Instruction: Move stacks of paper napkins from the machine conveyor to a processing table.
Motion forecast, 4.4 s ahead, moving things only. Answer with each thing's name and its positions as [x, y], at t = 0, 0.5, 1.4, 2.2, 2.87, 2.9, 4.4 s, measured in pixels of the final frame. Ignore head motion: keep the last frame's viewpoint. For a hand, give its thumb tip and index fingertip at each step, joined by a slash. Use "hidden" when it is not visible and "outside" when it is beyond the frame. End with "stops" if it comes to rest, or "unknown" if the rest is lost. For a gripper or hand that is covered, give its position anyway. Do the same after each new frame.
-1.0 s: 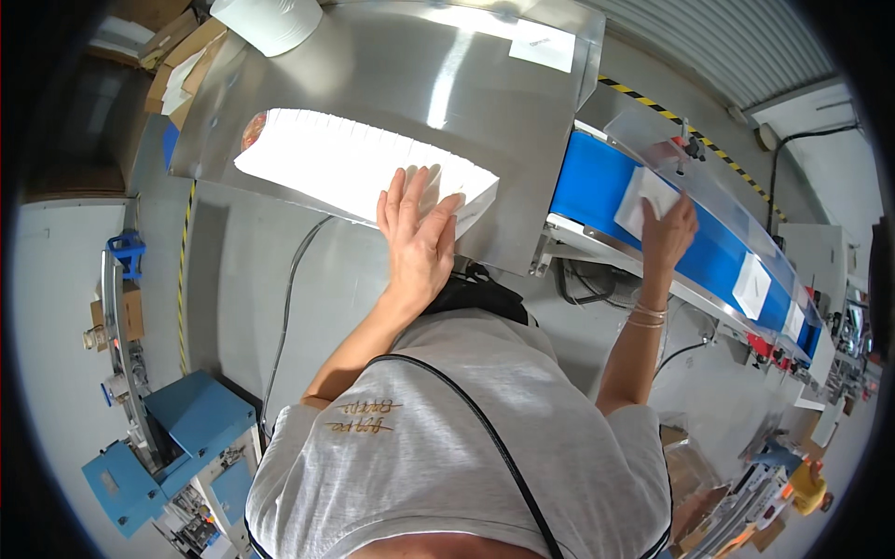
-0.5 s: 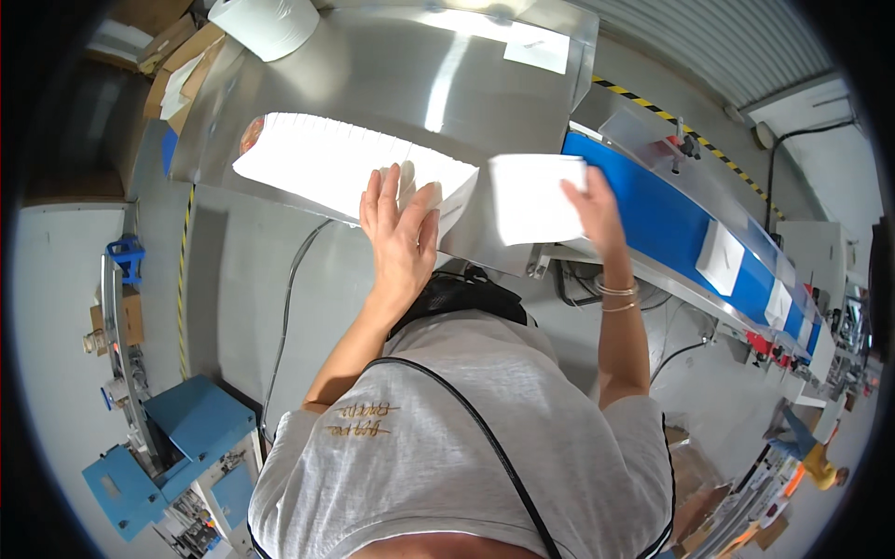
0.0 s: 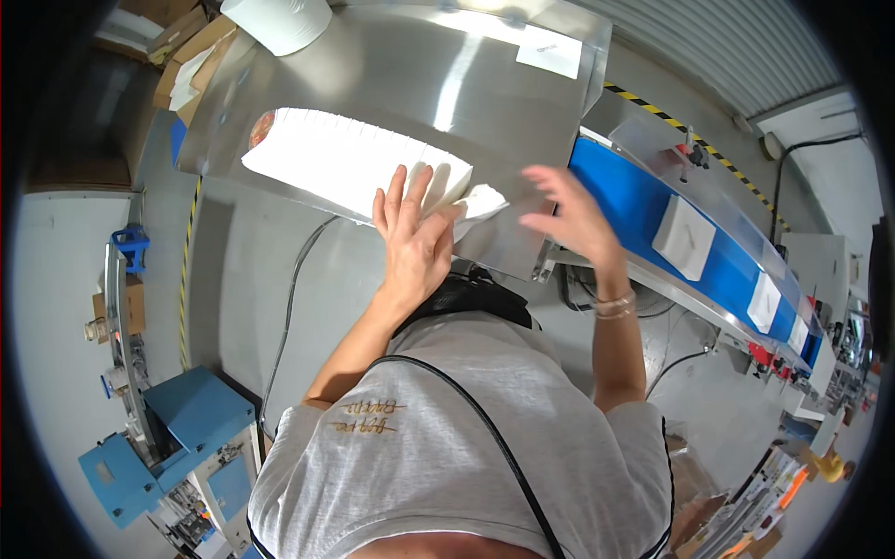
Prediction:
white napkin stack: [478, 208] [622, 200] [790, 300] [790, 300] [790, 300] [790, 300] hidden
white napkin stack: hidden hidden [633, 203] [778, 305] [778, 305] [778, 305] hidden
white napkin stack: hidden hidden hidden [600, 182] [709, 250] stops
white napkin stack: hidden hidden hidden hidden [487, 179] [516, 180] [750, 282]
left hand: [444, 222]/[454, 205] [426, 212]/[431, 191] [407, 199]/[411, 178] [401, 195]/[408, 173] [393, 189]/[392, 163] [392, 189]/[393, 165] [386, 185]/[383, 158]
right hand: [529, 216]/[533, 173] [638, 194]/[652, 201] [651, 196]/[675, 203] [619, 183]/[628, 190] [523, 181]/[528, 177] [549, 180]/[553, 182] [437, 189]/[437, 158]

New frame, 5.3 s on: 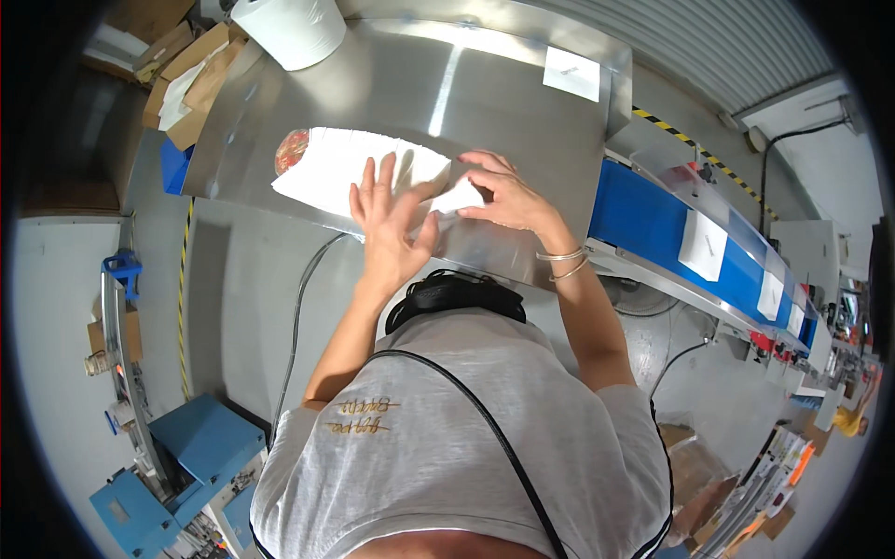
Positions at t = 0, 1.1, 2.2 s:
white napkin stack: [456, 198] [714, 250] [714, 250]
white napkin stack: hidden [487, 192] [734, 261]
left hand: [428, 215]/[424, 187] [395, 204]/[387, 172] [367, 195]/[370, 171]
right hand: [470, 204]/[465, 173] [510, 187]/[513, 174] [599, 180]/[603, 177]

